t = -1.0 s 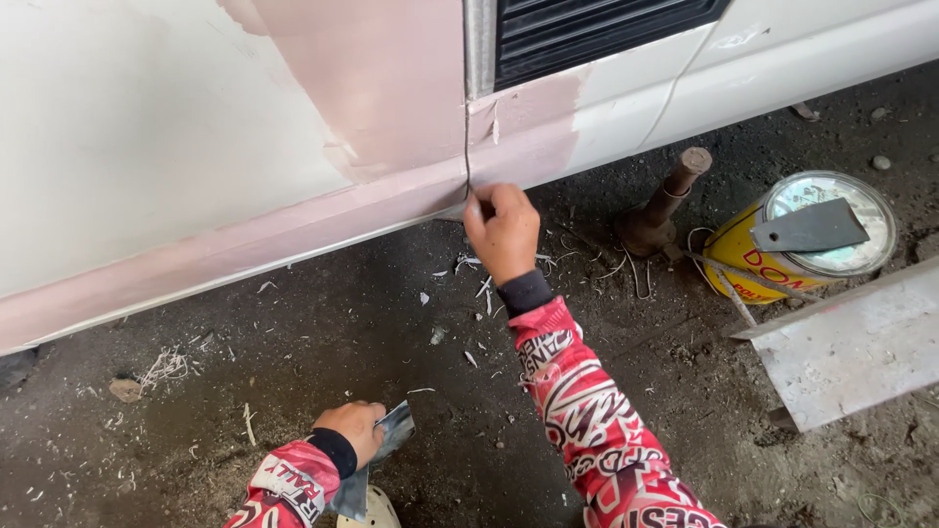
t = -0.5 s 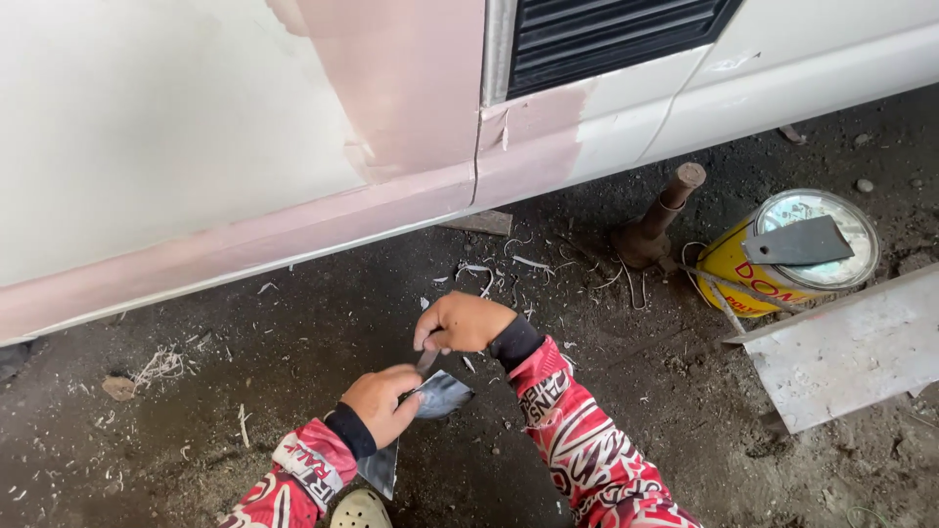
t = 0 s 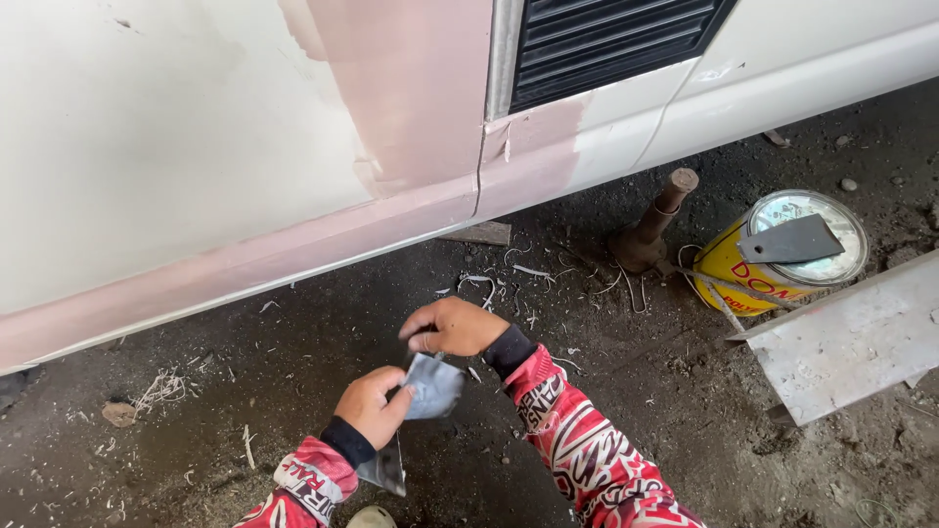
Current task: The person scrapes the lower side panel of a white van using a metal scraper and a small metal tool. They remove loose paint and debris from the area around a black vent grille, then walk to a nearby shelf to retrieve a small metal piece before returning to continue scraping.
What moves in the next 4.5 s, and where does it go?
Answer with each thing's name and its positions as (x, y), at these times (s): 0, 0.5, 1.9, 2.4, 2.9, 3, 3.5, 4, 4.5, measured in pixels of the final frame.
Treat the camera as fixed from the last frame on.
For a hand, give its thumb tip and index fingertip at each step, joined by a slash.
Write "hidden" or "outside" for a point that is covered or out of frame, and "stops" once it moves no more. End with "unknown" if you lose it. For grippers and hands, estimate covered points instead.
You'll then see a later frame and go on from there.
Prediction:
square metal scraper sheet: (433, 387) (395, 341) (397, 392) (389, 398) (389, 382) (391, 368) (398, 346) (415, 328) (449, 272)
small narrow metal blade: hidden hidden (377, 372) (367, 377) (361, 356) (360, 352) (353, 328) (360, 344) (368, 360)
wide steel putty knife: (386, 466) (397, 432) (360, 470) (349, 475) (374, 458) (385, 439) (372, 427) (382, 428) (363, 462)
left hand: (411, 391)/(405, 390) (385, 355)/(384, 352) (379, 395)/(372, 395) (368, 400)/(362, 401) (374, 392)/(373, 389) (378, 379)/(378, 375) (369, 358)/(368, 351) (373, 353)/(376, 357) (373, 382)/(375, 381)
right hand: (414, 349)/(406, 342) (408, 318)/(409, 291) (394, 220)/(408, 166) (589, 100)/(655, 88) (427, 306)/(429, 290) (430, 288)/(420, 280) (413, 320)/(415, 313) (425, 303)/(412, 292) (468, 281)/(470, 248)

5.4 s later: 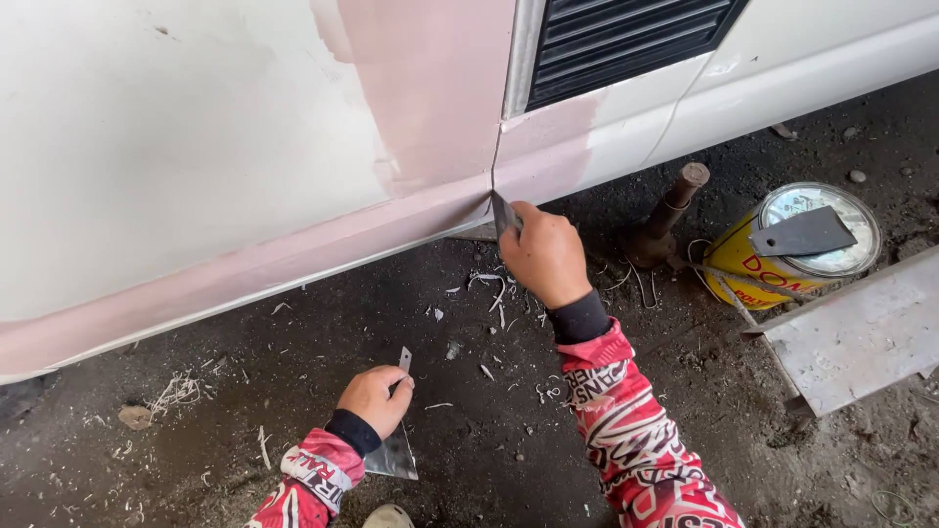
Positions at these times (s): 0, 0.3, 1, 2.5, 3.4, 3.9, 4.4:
square metal scraper sheet: (505, 217) (505, 220) (490, 247) (396, 384) (417, 400) (448, 397) (497, 472)
wide steel putty knife: (393, 455) (394, 457) (391, 464) (363, 483) (379, 462) (406, 465) hidden
left hand: (408, 380)/(405, 381) (412, 384)/(408, 387) (412, 391)/(408, 393) (389, 400)/(389, 400) (406, 406)/(399, 410) (440, 404)/(429, 411) (484, 450)/(468, 460)
right hand: (512, 225)/(511, 211) (511, 225)/(511, 207) (491, 255)/(495, 238) (658, 149)/(683, 133) (481, 253)/(478, 252) (543, 221)/(515, 228) (615, 450)/(592, 447)

